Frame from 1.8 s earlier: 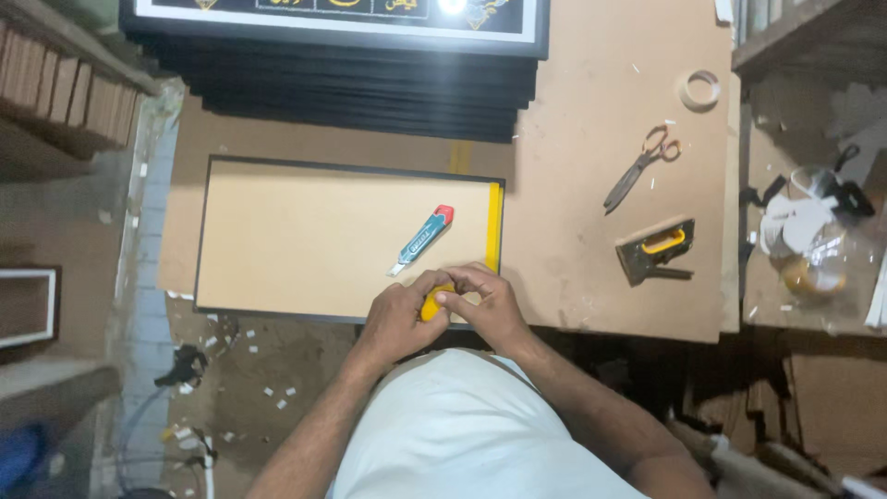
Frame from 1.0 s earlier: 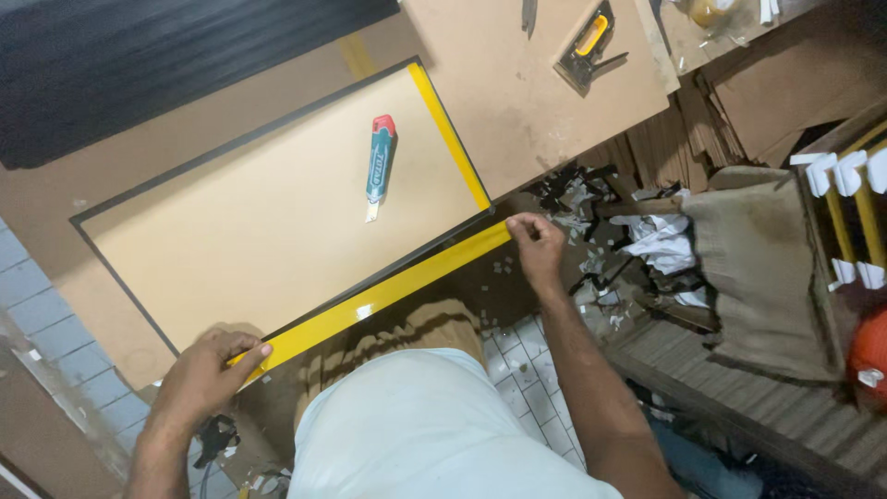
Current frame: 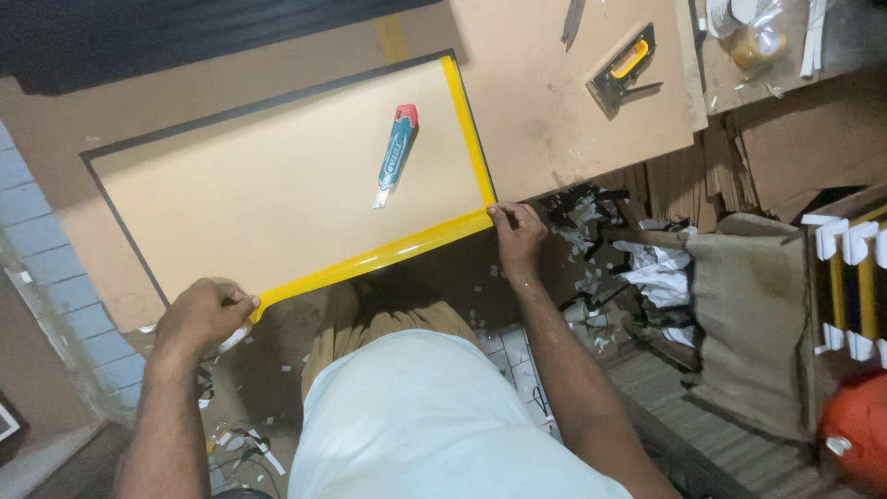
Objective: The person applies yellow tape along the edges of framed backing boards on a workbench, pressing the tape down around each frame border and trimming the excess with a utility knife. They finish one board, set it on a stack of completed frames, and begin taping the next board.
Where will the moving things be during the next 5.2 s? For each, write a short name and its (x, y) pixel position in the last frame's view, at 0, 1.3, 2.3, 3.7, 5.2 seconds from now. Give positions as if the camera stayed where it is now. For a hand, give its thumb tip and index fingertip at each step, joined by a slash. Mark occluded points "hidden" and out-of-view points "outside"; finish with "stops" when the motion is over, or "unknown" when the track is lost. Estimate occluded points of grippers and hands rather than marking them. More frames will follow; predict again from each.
yellow tape roll: (241, 322) (251, 318) (162, 337) (174, 335) (175, 334)
teal and red utility knife: (396, 152) (396, 152) (396, 152) (396, 152) (230, 318)
left hand: (254, 302)/(245, 308) (262, 295)/(255, 298) (183, 329)/(188, 326) (184, 317)/(182, 325) (179, 318)/(179, 318)
right hand: (493, 206)/(497, 203) (455, 254)/(470, 204) (438, 261)/(440, 203) (226, 339)/(207, 310) (211, 354)/(193, 307)

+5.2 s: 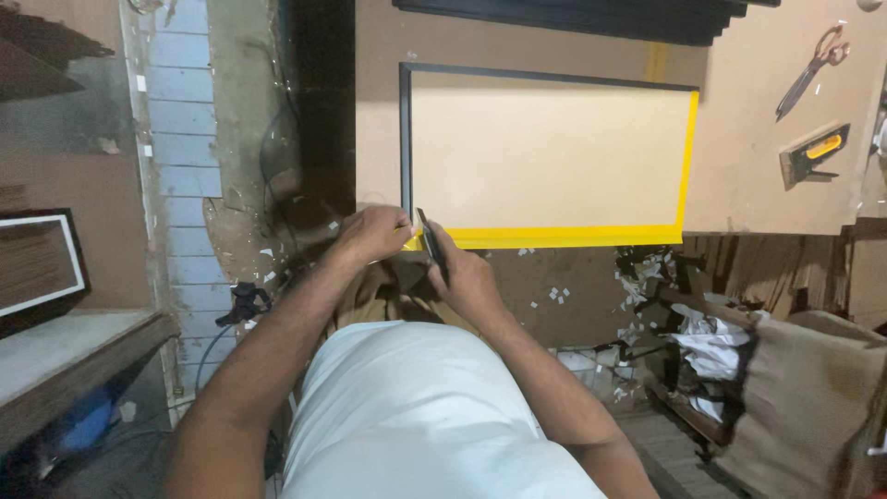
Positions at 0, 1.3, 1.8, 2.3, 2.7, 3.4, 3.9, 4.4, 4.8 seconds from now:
yellow tape roll: (406, 238) (349, 236) (393, 197) (416, 209) (422, 208) (432, 213) (419, 212) (415, 212) (386, 234)
teal and red utility knife: (432, 244) (488, 140) stops
left hand: (420, 226)/(410, 226) (368, 235)/(361, 209) (433, 239)/(429, 198) (449, 239)/(444, 207) (443, 239)/(453, 209) (450, 238)/(454, 201) (435, 240)/(435, 207) (429, 238)/(442, 201) (413, 236)/(384, 199)
right hand: (432, 267)/(437, 221) (423, 194)/(410, 165) (440, 234)/(411, 214) (619, 236)/(620, 216) (675, 234)/(678, 217) (499, 250)/(493, 228) (680, 245)/(671, 227) (638, 239)/(640, 219) (414, 255)/(389, 235)

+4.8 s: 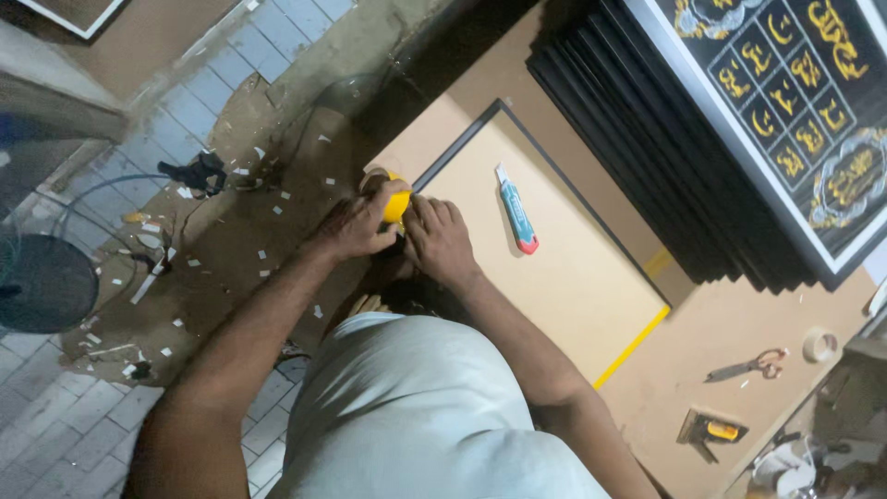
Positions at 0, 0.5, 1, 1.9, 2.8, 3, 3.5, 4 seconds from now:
yellow tape roll: (391, 198) (328, 219) (383, 216) (373, 225) (365, 219) (367, 216) (363, 222) (360, 221)
teal and red utility knife: (517, 212) (517, 212) (517, 212) (517, 212) (517, 212) (517, 212) (489, 212) (416, 241)
left hand: (408, 220)/(416, 171) (347, 214)/(341, 193) (402, 216)/(393, 190) (396, 213)/(394, 224) (397, 200)/(391, 215) (399, 197)/(388, 217) (393, 202)/(388, 214) (388, 202)/(383, 215)
right hand: (397, 230)/(396, 197) (359, 204)/(364, 189) (398, 208)/(404, 206) (471, 72)/(473, 76) (434, 126)/(470, 70) (379, 196)/(394, 135) (461, 218)/(481, 204) (410, 254)/(417, 235)

